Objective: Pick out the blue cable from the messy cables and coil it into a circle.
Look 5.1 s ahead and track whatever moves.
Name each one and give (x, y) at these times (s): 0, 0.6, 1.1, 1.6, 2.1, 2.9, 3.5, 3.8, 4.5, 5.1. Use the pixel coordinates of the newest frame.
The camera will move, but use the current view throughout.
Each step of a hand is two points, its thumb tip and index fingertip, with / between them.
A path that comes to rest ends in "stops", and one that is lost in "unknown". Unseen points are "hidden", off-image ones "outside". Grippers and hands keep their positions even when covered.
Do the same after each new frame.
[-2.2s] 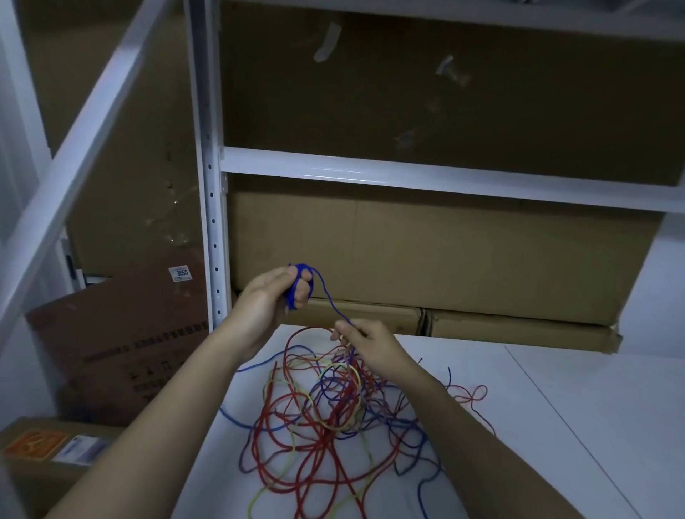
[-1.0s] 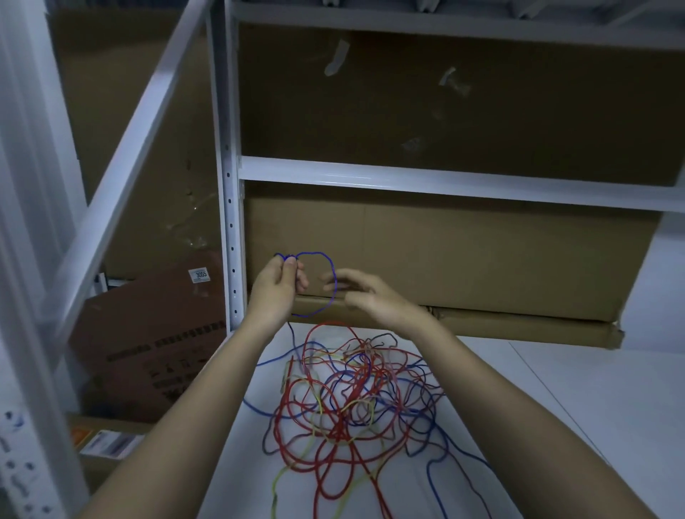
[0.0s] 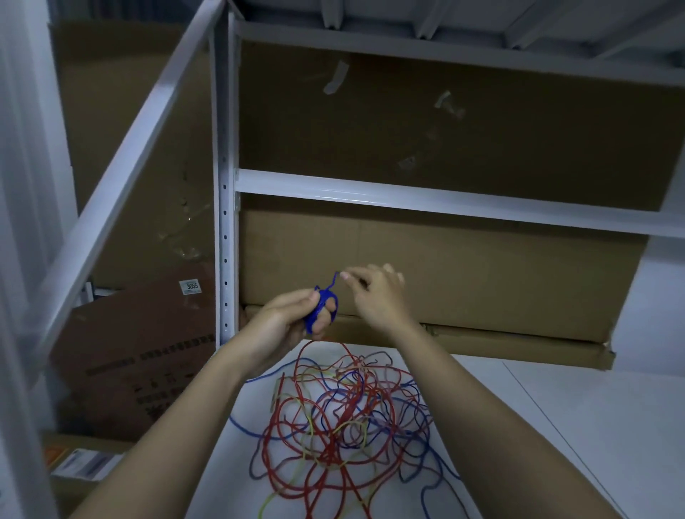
dark blue cable: (321, 307) (294, 271) (324, 303) (317, 292) (299, 287) (321, 322) (322, 310) (323, 317) (328, 325) (460, 367)
left hand: (319, 291)/(332, 310) (299, 273)/(308, 287) (327, 293)/(332, 320) (316, 274)/(322, 294) (301, 278)/(319, 283) (325, 310)/(339, 326) (317, 293)/(339, 301) (310, 298)/(331, 305) (323, 308)/(322, 328) (464, 356)/(457, 367)
right hand: (346, 266)/(343, 263) (311, 319)/(301, 313) (350, 283)/(351, 280) (340, 295)/(332, 294) (303, 347)/(310, 342) (334, 302)/(322, 297) (340, 300)/(322, 292) (336, 302)/(321, 293) (340, 308)/(322, 301) (471, 359)/(452, 362)

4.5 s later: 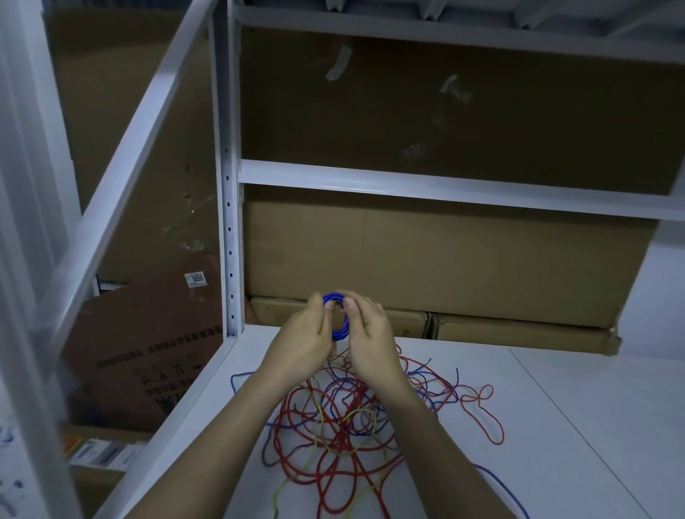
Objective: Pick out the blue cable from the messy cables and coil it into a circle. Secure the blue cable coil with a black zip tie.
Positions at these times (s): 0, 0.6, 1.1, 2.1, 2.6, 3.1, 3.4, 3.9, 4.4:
dark blue cable: (337, 316) (470, 355) outside outside outside outside outside outside outside
left hand: (332, 298)/(332, 319) (475, 344)/(467, 355) outside outside outside outside outside outside outside
right hand: (349, 298)/(331, 291) (481, 347)/(462, 350) outside/(675, 423) outside outside outside outside outside outside

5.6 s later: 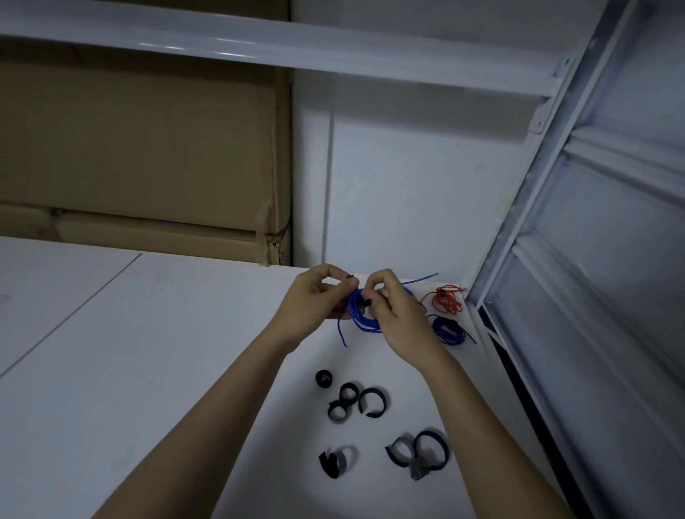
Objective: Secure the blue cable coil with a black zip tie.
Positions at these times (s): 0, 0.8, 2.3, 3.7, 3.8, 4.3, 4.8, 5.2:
dark blue cable: (364, 310) (359, 295) (361, 305) (364, 309) (363, 305) (366, 309) (374, 307) (389, 310)
black cable tie: (361, 297) (357, 275) (355, 281) (367, 287) (369, 284) (371, 298) (370, 302) (376, 303)
left hand: (355, 280)/(354, 286) (345, 272)/(355, 270) (348, 278)/(358, 278) (359, 280)/(349, 266) (357, 277)/(349, 267) (364, 289)/(356, 276) (366, 300)/(362, 306) (369, 303)/(369, 309)
right hand: (368, 290)/(367, 296) (369, 275)/(365, 269) (370, 274)/(357, 276) (373, 281)/(363, 279) (369, 289)/(361, 278) (374, 301)/(363, 295) (372, 306)/(363, 299) (372, 311)/(373, 301)

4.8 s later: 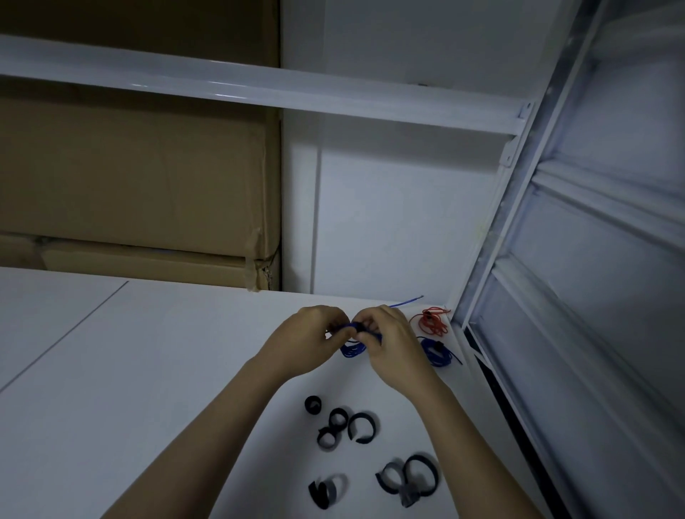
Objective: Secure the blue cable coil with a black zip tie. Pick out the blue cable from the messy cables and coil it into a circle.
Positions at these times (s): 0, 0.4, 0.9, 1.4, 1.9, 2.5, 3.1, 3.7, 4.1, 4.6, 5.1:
dark blue cable: (362, 332) (376, 334) (411, 365) (431, 390) (438, 386) (442, 394) hidden hidden hidden hidden hidden
black cable tie: (358, 326) (364, 328) (408, 350) (423, 363) (439, 375) (435, 381) hidden hidden hidden hidden hidden
left hand: (354, 325)/(350, 331) (357, 328)/(357, 334) (388, 346)/(385, 341) (378, 359)/(375, 355) (373, 362)/(373, 358) (299, 339)/(298, 326) outside outside outside outside outside
right hand: (360, 330)/(351, 323) (359, 335)/(360, 325) (419, 356)/(413, 356) (426, 382)/(438, 378) (421, 382)/(442, 370) (361, 343)/(366, 332) outside outside outside outside outside

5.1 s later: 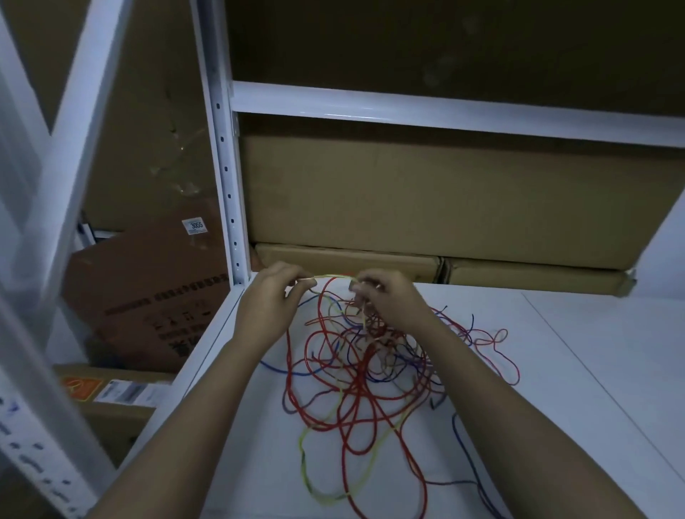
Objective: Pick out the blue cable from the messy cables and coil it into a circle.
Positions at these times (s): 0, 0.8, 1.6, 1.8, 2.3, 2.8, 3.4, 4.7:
lighter blue cable: (437, 396) (437, 396) (437, 396) (437, 396) (437, 396) (437, 396) (437, 396) (536, 167)
yellow cable: (334, 278) (359, 416) (350, 374) (363, 353) (376, 312) (392, 221) (382, 338) (365, 355)
tangle of mostly red cables: (366, 364) (366, 364) (366, 364) (366, 364) (366, 364) (366, 364) (377, 349) (357, 350)
left hand: (310, 277)/(312, 279) (347, 402)/(335, 394) (269, 344)/(267, 353) (294, 340)/(284, 328) (340, 296)/(349, 306) (343, 252)/(346, 272) (370, 320)/(356, 324) (446, 169)/(449, 173)
right hand: (355, 285)/(352, 297) (388, 366)/(379, 356) (403, 364)/(404, 369) (390, 348)/(388, 348) (381, 364)/(378, 360) (422, 235)/(417, 228) (476, 319)/(470, 300) (438, 214)/(430, 212)

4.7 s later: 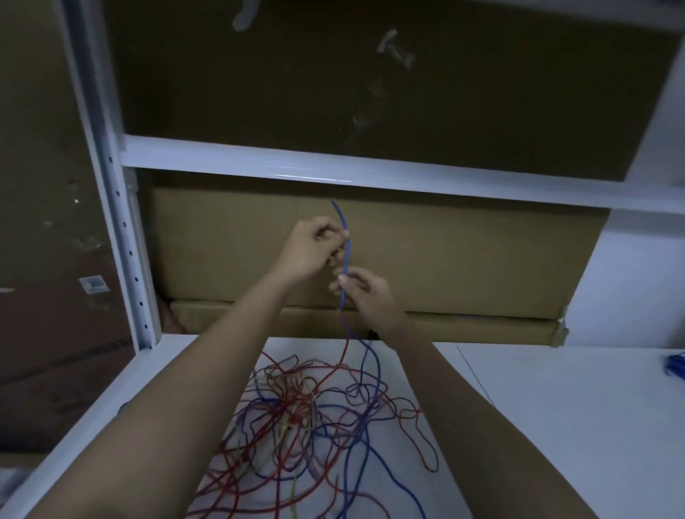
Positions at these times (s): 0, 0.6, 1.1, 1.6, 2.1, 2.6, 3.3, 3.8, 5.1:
lighter blue cable: (346, 276) (317, 353) outside hidden hidden outside (141, 336) (116, 361) (123, 341)
left hand: (343, 233)/(345, 238) (239, 103)/(275, 152) (190, 142)/(210, 160) (217, 268)/(234, 254) (200, 338)/(238, 367) (217, 316)/(213, 353) (215, 323)/(235, 321) (221, 325)/(221, 350) (189, 307)/(204, 313)
right hand: (342, 279)/(334, 277) (326, 152)/(314, 149) (243, 221)/(235, 220) (208, 364)/(209, 347) (231, 334)/(236, 348) (244, 307)/(251, 314) (217, 370)/(213, 361) (221, 343)/(218, 347) (215, 359)/(202, 359)

